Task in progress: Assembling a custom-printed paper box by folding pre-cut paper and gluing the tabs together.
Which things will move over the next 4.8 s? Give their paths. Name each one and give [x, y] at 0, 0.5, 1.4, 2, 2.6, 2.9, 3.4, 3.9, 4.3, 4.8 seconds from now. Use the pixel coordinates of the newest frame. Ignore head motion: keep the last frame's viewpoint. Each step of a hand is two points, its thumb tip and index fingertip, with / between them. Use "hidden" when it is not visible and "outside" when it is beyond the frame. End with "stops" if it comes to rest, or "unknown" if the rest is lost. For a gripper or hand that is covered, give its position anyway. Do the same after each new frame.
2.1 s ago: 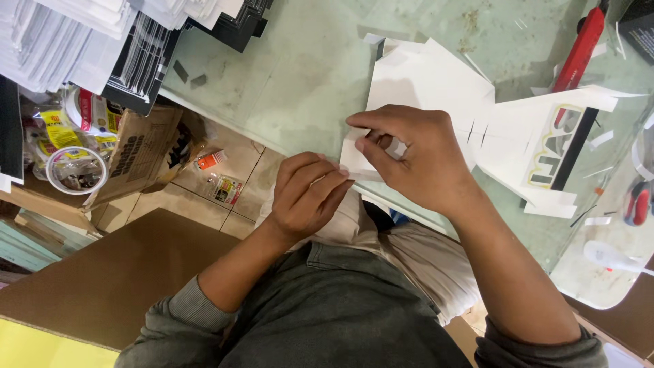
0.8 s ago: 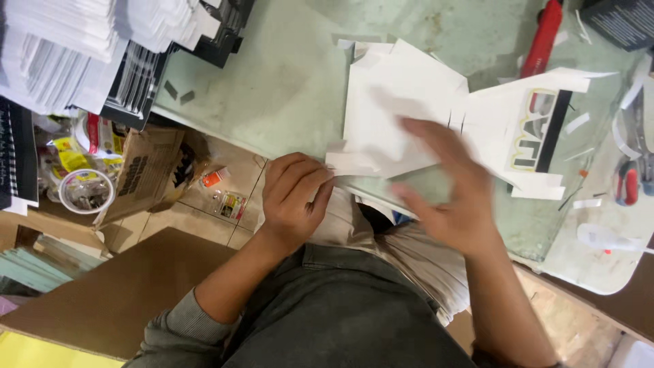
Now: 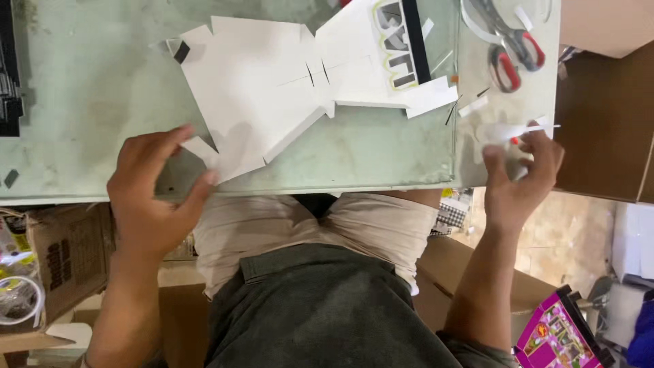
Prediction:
small white glue bottle: [507, 132] [419, 158] [278, 168] [277, 163] [279, 163] [334, 146] [516, 138] [471, 139] stops
left hand: [217, 173]/[195, 134] [215, 198]/[202, 186] [240, 204]/[225, 184] [240, 201]/[220, 184] [240, 200]/[220, 185] [238, 200]/[217, 187] [245, 199]/[224, 183] [241, 202]/[218, 184] [234, 203]/[215, 184] [234, 201]/[217, 182]
right hand: [500, 147]/[537, 127] [419, 164]/[411, 163] [275, 170]/[277, 171] [273, 164]/[285, 171] [275, 163]/[287, 171] [334, 156]/[330, 156] [504, 141]/[507, 158] [372, 104]/[358, 109] [178, 139]/[184, 141] [196, 143]/[184, 138]

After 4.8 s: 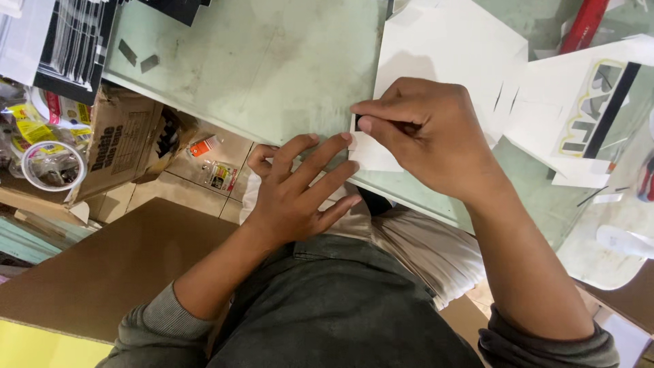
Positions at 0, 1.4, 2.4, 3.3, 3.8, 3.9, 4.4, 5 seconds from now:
white pre-cut paper box blank: [496, 97] [491, 98] [485, 124] [484, 123] [487, 121] [487, 122] [494, 128] [511, 127]
left hand: [361, 193]/[353, 165] [352, 132]/[359, 128] [339, 163]/[339, 161] [348, 168]/[346, 164] [351, 165]/[348, 165] [352, 165]/[349, 166] [352, 157]/[351, 138] [366, 148]/[371, 143]
right hand: [362, 121]/[352, 108] [364, 133]/[363, 132] [357, 144]/[357, 137] [369, 151]/[367, 145] [372, 148]/[368, 148] [372, 145]/[368, 150] [374, 153]/[370, 149] [388, 149]/[385, 140]

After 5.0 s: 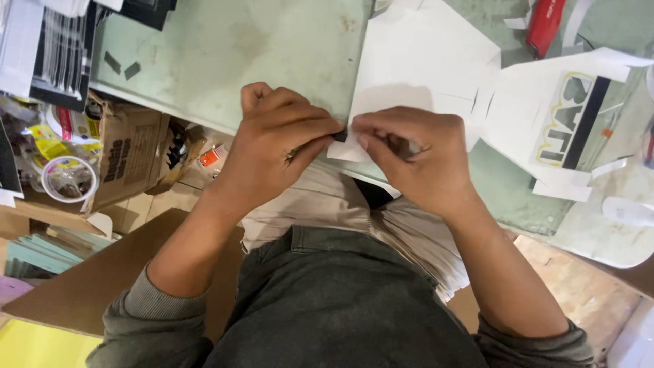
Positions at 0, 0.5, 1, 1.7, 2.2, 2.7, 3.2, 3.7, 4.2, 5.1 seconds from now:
white pre-cut paper box blank: [473, 100] [483, 99] [484, 101] [485, 101] [484, 102] [485, 104] [482, 99] [477, 101] [476, 102] [488, 107]
left hand: [337, 135]/[340, 130] [339, 134]/[341, 132] [340, 133]/[341, 134] [341, 131]/[340, 137] [341, 133]/[340, 139] [344, 134]/[343, 140] [345, 131]/[343, 139] [319, 127]/[327, 126] [310, 144]/[327, 142] [338, 146]/[347, 142]
right hand: [358, 134]/[354, 125] [372, 140]/[364, 137] [369, 140]/[359, 133] [381, 139]/[361, 135] [385, 139]/[360, 137] [380, 140]/[366, 136] [380, 149]/[352, 134] [375, 152]/[350, 134] [377, 154]/[350, 136] [377, 169]/[371, 158]

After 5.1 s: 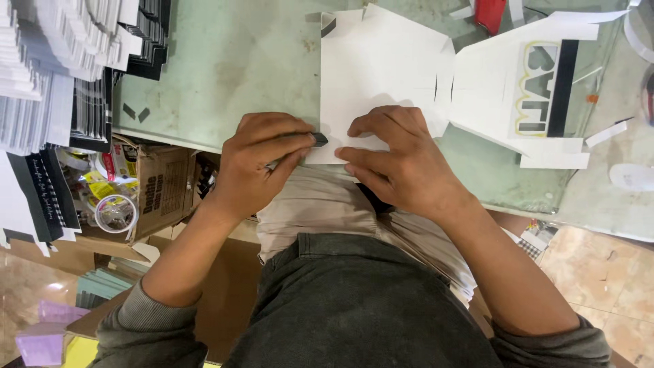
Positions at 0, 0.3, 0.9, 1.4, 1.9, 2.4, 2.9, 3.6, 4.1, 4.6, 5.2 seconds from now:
white pre-cut paper box blank: [434, 88] [436, 88] [434, 88] [434, 88] [435, 87] [432, 86] [430, 80] [430, 77] [427, 79] [418, 82] [419, 83]
left hand: [308, 147]/[314, 141] [324, 150]/[325, 134] [324, 148]/[329, 136] [325, 141]/[331, 137] [318, 147]/[328, 130] [316, 159]/[327, 130] [324, 142]/[326, 130] [323, 143]/[327, 131] [320, 146]/[326, 131] [316, 142]/[317, 110] [321, 144]/[319, 135]
right hand: [346, 162]/[337, 153] [347, 161]/[340, 152] [345, 160]/[338, 151] [345, 157]/[339, 152] [347, 159]/[340, 150] [353, 140]/[349, 141] [351, 138]/[349, 136] [348, 138]/[349, 134] [343, 136]/[340, 132] [313, 150]/[322, 134] [318, 147]/[320, 133]

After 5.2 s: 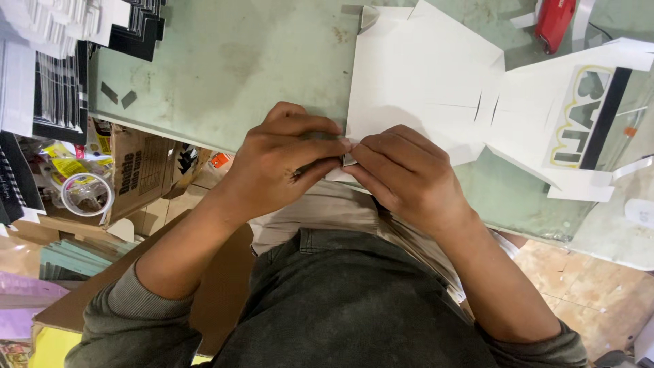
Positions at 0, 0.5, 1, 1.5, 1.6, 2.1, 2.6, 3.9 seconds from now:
white pre-cut paper box blank: [476, 107] [476, 108] [480, 108] [485, 110] [483, 111] [491, 118] [486, 112] [495, 123]
small white glue bottle: [641, 213] [641, 213] [641, 213] [641, 213] [641, 213] [641, 213] [641, 213] [452, 231]
left hand: [346, 159]/[347, 149] [345, 159]/[345, 152] [349, 163]/[347, 152] [351, 154]/[349, 155] [350, 152]/[349, 156] [337, 163]/[353, 150] [352, 168]/[356, 146] [365, 187]/[376, 175]
right hand: [344, 164]/[350, 149] [348, 164]/[352, 155] [356, 165]/[353, 152] [361, 161]/[356, 153] [360, 159]/[356, 154] [363, 163]/[357, 155] outside [443, 240]/[440, 219]

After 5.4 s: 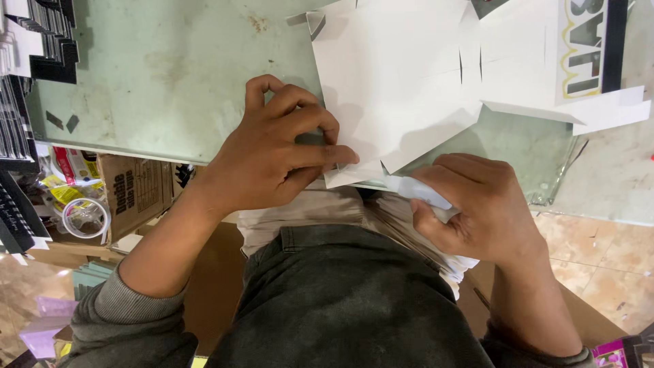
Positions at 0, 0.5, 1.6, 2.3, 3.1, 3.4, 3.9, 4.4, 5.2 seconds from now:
small white glue bottle: [423, 192] [421, 192] [415, 198] [415, 199] [426, 211] [597, 177] [625, 182] [618, 178] [618, 178]
left hand: [332, 148]/[356, 162] [331, 151]/[357, 163] [329, 149]/[357, 162] [329, 147]/[357, 162] [326, 148]/[356, 163] [335, 166]/[352, 162] [346, 173]/[357, 164] [348, 171]/[359, 165] [342, 161]/[347, 163]
right hand: [417, 195]/[411, 183] [416, 194]/[412, 183] [416, 201]/[418, 191] [416, 200]/[418, 191] [423, 221]/[428, 211] [561, 183]/[571, 174] [589, 177]/[611, 168] [389, 195]/[396, 183] [366, 165]/[366, 166]

